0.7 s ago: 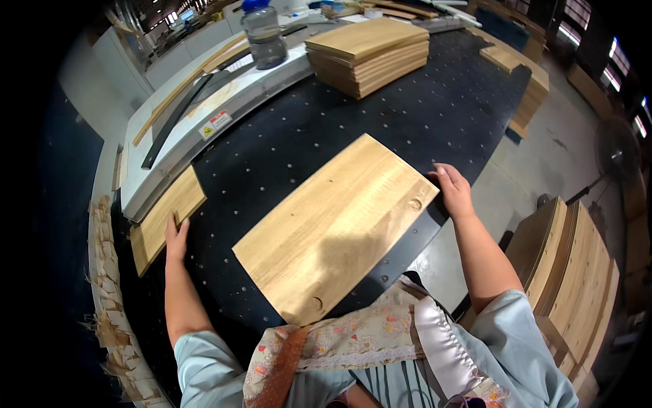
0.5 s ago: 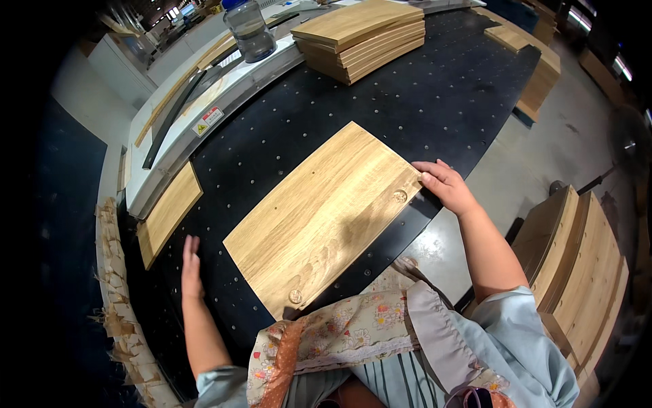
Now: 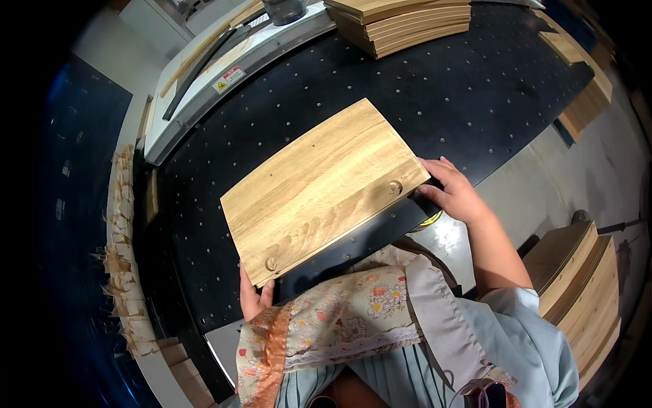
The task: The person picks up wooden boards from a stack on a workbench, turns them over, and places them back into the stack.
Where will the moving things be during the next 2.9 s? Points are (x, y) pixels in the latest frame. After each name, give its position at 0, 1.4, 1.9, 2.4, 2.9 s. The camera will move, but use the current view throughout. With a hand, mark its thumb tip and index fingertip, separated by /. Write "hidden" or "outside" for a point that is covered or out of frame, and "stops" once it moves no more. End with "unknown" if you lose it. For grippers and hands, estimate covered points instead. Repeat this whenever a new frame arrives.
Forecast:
wide wooden board with two round hinge holes: (320, 190) (312, 189) (310, 188) (376, 188) (398, 174)
left hand: (271, 279)/(246, 256) (271, 279)/(250, 266) (250, 274)/(252, 265) (303, 264)/(298, 250) (328, 233)/(316, 209)
right hand: (421, 190)/(415, 160) (418, 190)/(412, 174) (412, 177)/(425, 180) (487, 198)/(495, 207) (503, 178)/(482, 172)

